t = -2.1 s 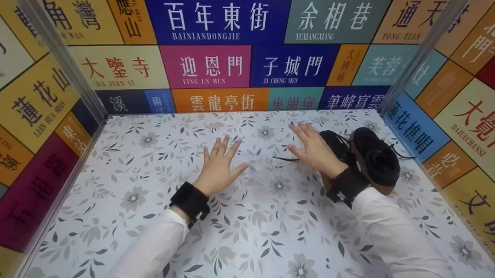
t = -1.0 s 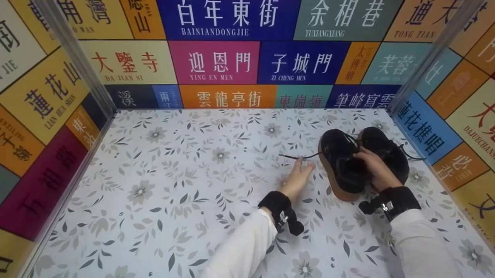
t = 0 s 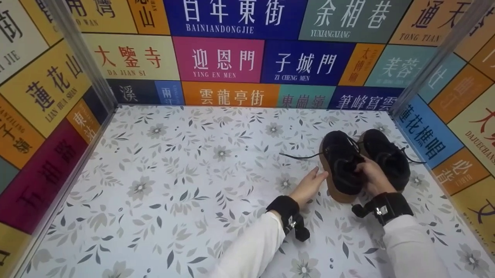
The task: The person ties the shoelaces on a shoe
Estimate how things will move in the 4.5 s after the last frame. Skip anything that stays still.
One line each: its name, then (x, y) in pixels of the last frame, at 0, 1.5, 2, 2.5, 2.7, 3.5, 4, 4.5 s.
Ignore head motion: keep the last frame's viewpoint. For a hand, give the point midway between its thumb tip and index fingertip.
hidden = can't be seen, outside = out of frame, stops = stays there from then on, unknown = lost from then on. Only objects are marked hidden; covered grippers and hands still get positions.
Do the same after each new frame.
black shoe with brown sole: (341, 165) (288, 172) (273, 194) (269, 205) stops
black shoelace: (341, 151) (287, 158) (270, 179) (266, 190) (266, 187) (265, 187) (267, 184) (270, 179)
left hand: (326, 165) (280, 157) (265, 176) (263, 188) (261, 185) (259, 185) (268, 179) (269, 169)
right hand: (355, 158) (305, 166) (290, 186) (286, 199) (285, 196) (284, 191) (282, 183) (285, 173)

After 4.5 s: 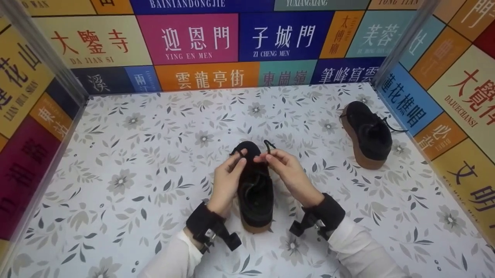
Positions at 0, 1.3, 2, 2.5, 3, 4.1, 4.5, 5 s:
black shoelace: (253, 161) (253, 144) (254, 144) (255, 145) (254, 144) (246, 157) (246, 157) (243, 150)
left hand: (250, 151) (261, 122) (271, 125) (258, 128) (243, 132) (235, 161) (237, 161) (232, 152)
right hand: (267, 152) (256, 143) stops

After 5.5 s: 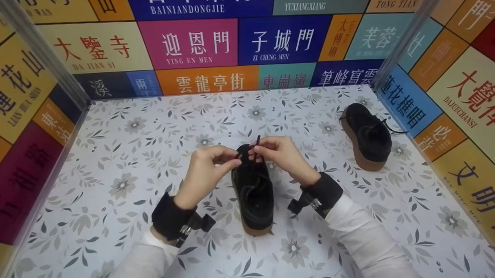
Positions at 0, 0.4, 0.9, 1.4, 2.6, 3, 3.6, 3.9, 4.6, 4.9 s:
black shoelace: (249, 158) (255, 163) (256, 164) (257, 163) (255, 162) (255, 164) (255, 165) (253, 164) (250, 167) (250, 169)
left hand: (245, 155) (258, 164) (261, 169) (266, 176) (258, 161) (260, 169) (254, 165) (240, 159) (208, 168) (201, 173)
right hand: (257, 145) (257, 145) (257, 146) (258, 149) (258, 148) (257, 148) (260, 145) (262, 145) (266, 150) (272, 153)

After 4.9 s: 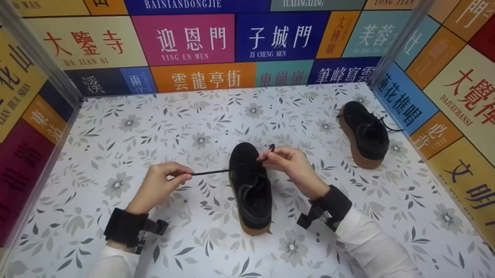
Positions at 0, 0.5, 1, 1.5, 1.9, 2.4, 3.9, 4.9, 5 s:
black shoelace: (248, 168) (249, 174) (250, 176) (249, 177) (250, 177) (250, 176) (251, 168) (255, 161) (255, 161)
left hand: (198, 172) (187, 178) (181, 186) (182, 187) (197, 193) (201, 191) (235, 172) (255, 155) (256, 155)
right hand: (270, 152) (283, 156) (287, 164) (290, 168) (288, 160) (280, 156) (259, 143) stops

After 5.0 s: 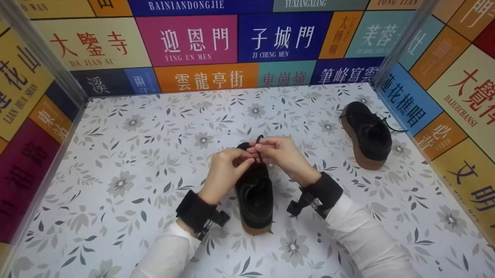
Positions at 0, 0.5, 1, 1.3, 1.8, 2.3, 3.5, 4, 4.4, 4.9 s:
left hand: (258, 155) (263, 154) (268, 154) (268, 154) (260, 151) (262, 153) (260, 153) (261, 153) (261, 153) (257, 152)
right hand: (258, 143) (254, 145) (253, 146) (252, 144) (255, 143) (253, 141) (260, 158) stops

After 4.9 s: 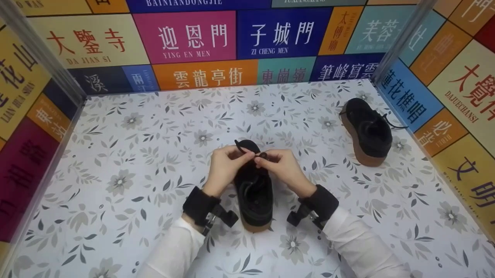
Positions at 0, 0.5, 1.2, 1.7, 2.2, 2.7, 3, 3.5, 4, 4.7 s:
black shoelace: (253, 158) (245, 161) (243, 163) (245, 166) (244, 166) (245, 166) (245, 166) (247, 163) (254, 161) (256, 161)
left hand: (257, 150) (241, 148) (219, 160) (228, 169) (235, 158) (240, 163) (238, 158) (245, 151) (259, 154) (261, 155)

